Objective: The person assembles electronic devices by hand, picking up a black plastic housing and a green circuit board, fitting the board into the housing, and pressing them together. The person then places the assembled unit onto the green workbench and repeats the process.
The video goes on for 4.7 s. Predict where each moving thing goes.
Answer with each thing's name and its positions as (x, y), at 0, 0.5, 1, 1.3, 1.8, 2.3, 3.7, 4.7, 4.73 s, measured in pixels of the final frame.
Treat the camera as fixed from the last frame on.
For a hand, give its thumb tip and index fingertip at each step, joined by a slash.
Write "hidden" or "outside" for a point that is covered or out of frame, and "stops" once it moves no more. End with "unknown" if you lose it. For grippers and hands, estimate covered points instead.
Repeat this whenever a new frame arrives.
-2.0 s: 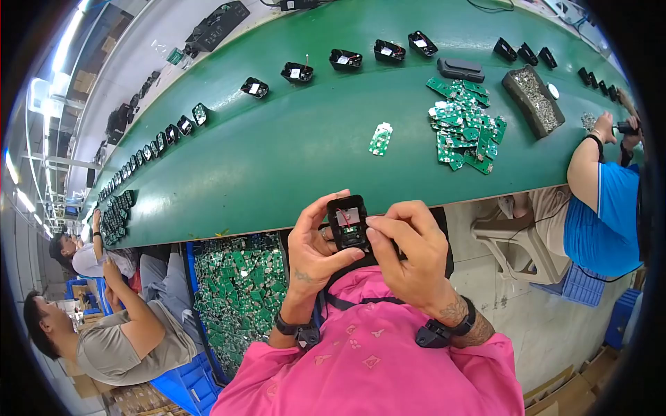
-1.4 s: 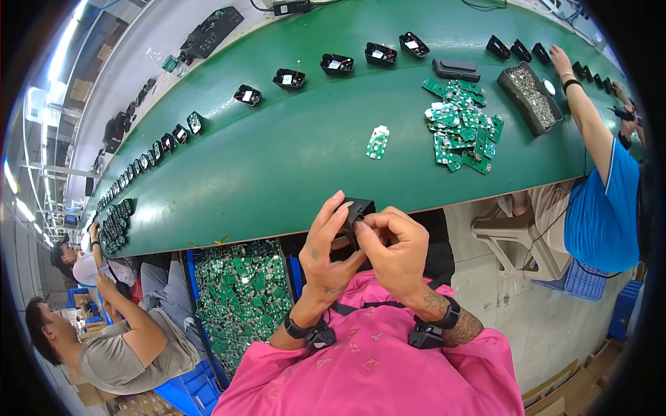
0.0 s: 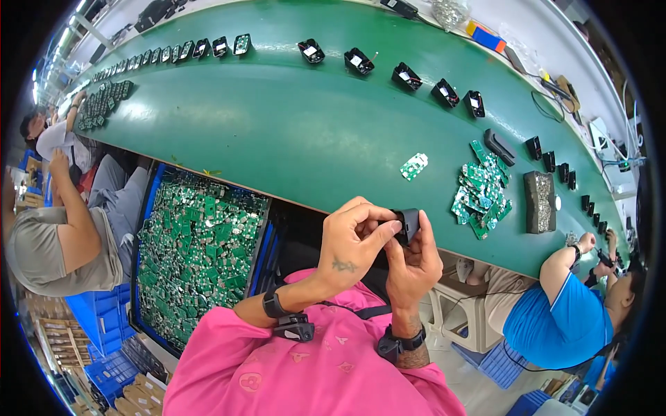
black plastic housing: (406, 225) (407, 223) (400, 222) (404, 220) (405, 223) (392, 214) (186, 106) stops
black plastic housing: (311, 51) (311, 51) (311, 51) (311, 51) (311, 51) (311, 51) (295, 62) (352, 177) (355, 178)
green circuit board: (414, 166) (414, 166) (414, 166) (414, 166) (414, 166) (414, 166) (414, 177) (355, 174) (359, 175)
left hand: (391, 226)/(389, 219) (399, 232)/(394, 224) (397, 225)/(395, 222) (383, 212)/(382, 204) (391, 224)/(387, 220) (383, 214)/(379, 212) (307, 71)/(275, 44) (341, 165)/(344, 149) (343, 165)/(347, 149)
right hand: (386, 238)/(420, 211) (393, 237)/(424, 211) (393, 232)/(417, 209) (405, 229)/(425, 208) (404, 228)/(419, 209) (387, 223)/(404, 205) (407, 188)/(425, 165) (355, 187)/(353, 182) (357, 185)/(355, 181)

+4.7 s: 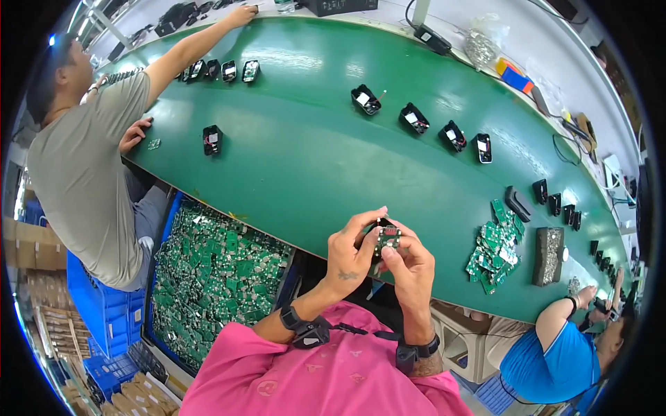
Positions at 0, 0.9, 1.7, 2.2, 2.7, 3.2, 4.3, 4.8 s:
black plastic housing: (381, 233) (381, 261) (391, 258) (399, 247) (411, 246) (418, 258) (418, 254) (427, 252)
green circuit board: (388, 241) (394, 251) (383, 253) (394, 253) (403, 257) (409, 268) (405, 262) (409, 257)
left hand: (374, 230)/(378, 213) (384, 251)/(392, 245) (388, 258)/(392, 223) (385, 257)/(387, 210) (387, 261)/(390, 208) (390, 271)/(406, 223) (404, 266)/(413, 223) (396, 253)/(412, 221)
right hand: (385, 251)/(384, 246) (403, 256)/(406, 242) (398, 258)/(404, 248) (406, 261)/(407, 260) (402, 267)/(405, 263) (405, 274)/(409, 272) (411, 265)/(413, 263) (414, 261)/(415, 265)

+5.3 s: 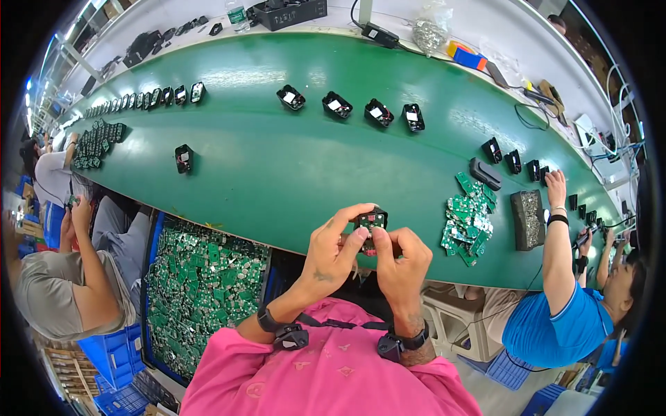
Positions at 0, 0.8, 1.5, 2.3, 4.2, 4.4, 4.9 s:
black plastic housing: (371, 228) (354, 222) (262, 130) (216, 88) stops
green circuit board: (370, 226) (354, 220) (264, 130) (216, 87) stops
black plastic housing: (290, 99) (290, 99) (290, 99) (278, 89) (387, 211) (393, 220) (390, 223)
green circuit board: hidden hidden hidden (456, 207) (389, 231) (381, 224) (383, 225)
left hand: (365, 235)/(370, 205) (351, 218)/(356, 203) (268, 128)/(272, 120) (285, 107)/(267, 91) (383, 248)/(374, 190) (388, 251)/(373, 193) (378, 234)/(378, 201)
right hand: (378, 229)/(385, 242) (366, 219)/(371, 193) (327, 199)/(336, 176) (452, 211)/(470, 205) (407, 221)/(406, 221) (395, 219)/(400, 217) (393, 223)/(401, 217)

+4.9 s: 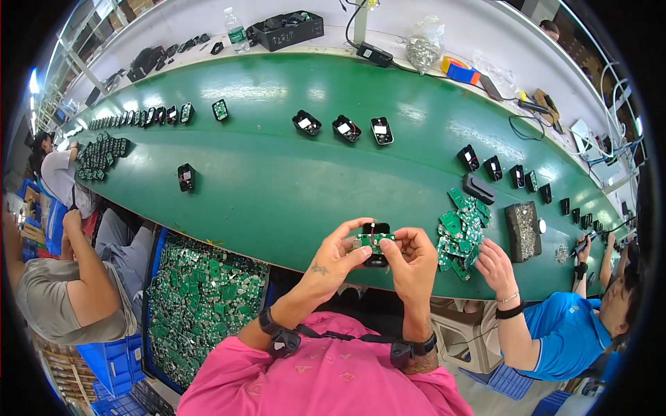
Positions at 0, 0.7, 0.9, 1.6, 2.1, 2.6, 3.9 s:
black plastic housing: (376, 242) (372, 234) (369, 232) (368, 232) (367, 227) (366, 234) (363, 240)
green circuit board: (375, 243) (361, 246) (356, 244) (366, 244) (362, 239) (359, 246) (356, 248)
left hand: (369, 252)/(370, 220) (370, 250)/(367, 211) (368, 252)/(365, 210) (358, 254)/(362, 210) (360, 251)/(360, 204) (361, 255)/(366, 212) (362, 256)/(369, 212)
right hand: (384, 242)/(392, 236) (376, 248)/(376, 243) (377, 247)/(377, 244) (377, 256)/(379, 253) (377, 253)/(378, 248) (381, 253)/(383, 253) (394, 245)/(396, 244)

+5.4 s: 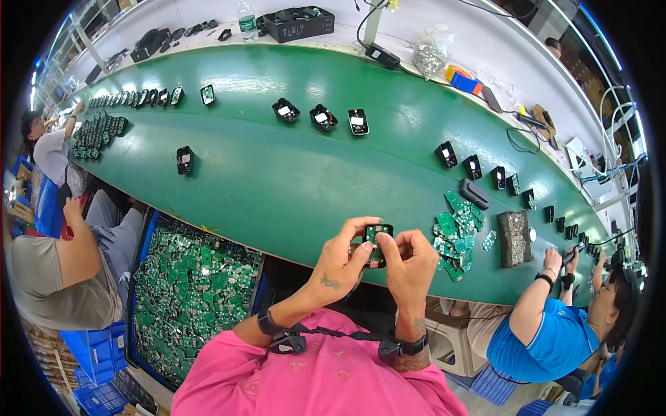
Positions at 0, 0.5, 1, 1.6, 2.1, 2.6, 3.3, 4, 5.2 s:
black plastic housing: (378, 243) (368, 229) (284, 133) (240, 87) (233, 95) stops
green circuit board: (378, 241) (368, 227) (286, 133) (240, 86) (233, 93) stops
black plastic housing: (286, 110) (286, 110) (286, 110) (286, 110) (298, 112) (382, 226) (387, 220) (387, 222) (396, 249)
green circuit board: hidden hidden hidden hidden (440, 240) (410, 259) (394, 252) (411, 243) (388, 255)
left hand: (369, 245)/(376, 219) (360, 235)/(368, 213) (283, 143)/(282, 133) (270, 110)/(252, 94) (295, 140)/(272, 119) (382, 262)/(377, 212) (383, 256)/(374, 202) (380, 254)/(369, 208) (385, 280)/(385, 227)
right hand: (387, 234)/(393, 243) (379, 233)/(381, 218) (359, 216)/(364, 201) (447, 247)/(460, 239) (445, 244)/(448, 242) (432, 255)/(424, 257) (393, 266)/(393, 266) (403, 256)/(404, 257) (401, 261)/(400, 268)

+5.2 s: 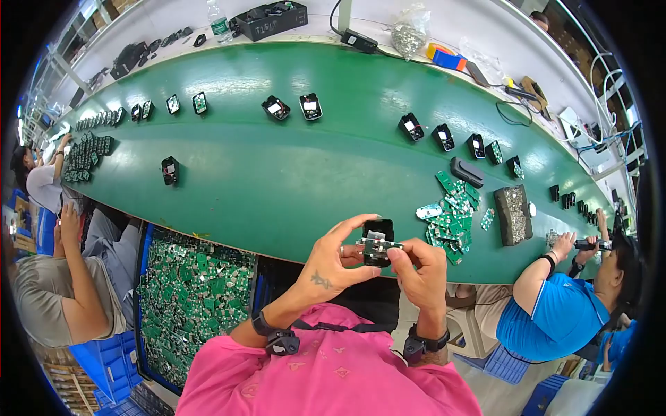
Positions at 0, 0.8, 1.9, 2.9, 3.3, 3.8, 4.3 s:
black plastic housing: (378, 241) (377, 240) (379, 241) (379, 224) (383, 228) (384, 231) (387, 233)
green circuit board: (379, 245) (376, 277) (374, 249) (376, 244) (383, 247) (377, 253) (384, 253)
left hand: (377, 272)/(372, 216) (377, 272)/(374, 217) (368, 253)/(376, 221) (364, 249)/(374, 213) (364, 255)/(383, 222) (367, 260)/(379, 216) (369, 261)/(387, 226)
right hand: (392, 251)/(393, 257) (389, 278)/(391, 280) (388, 257)/(395, 256) (385, 254)/(387, 253) (384, 258)/(387, 256) (387, 261)/(391, 263) (387, 265)/(390, 264)

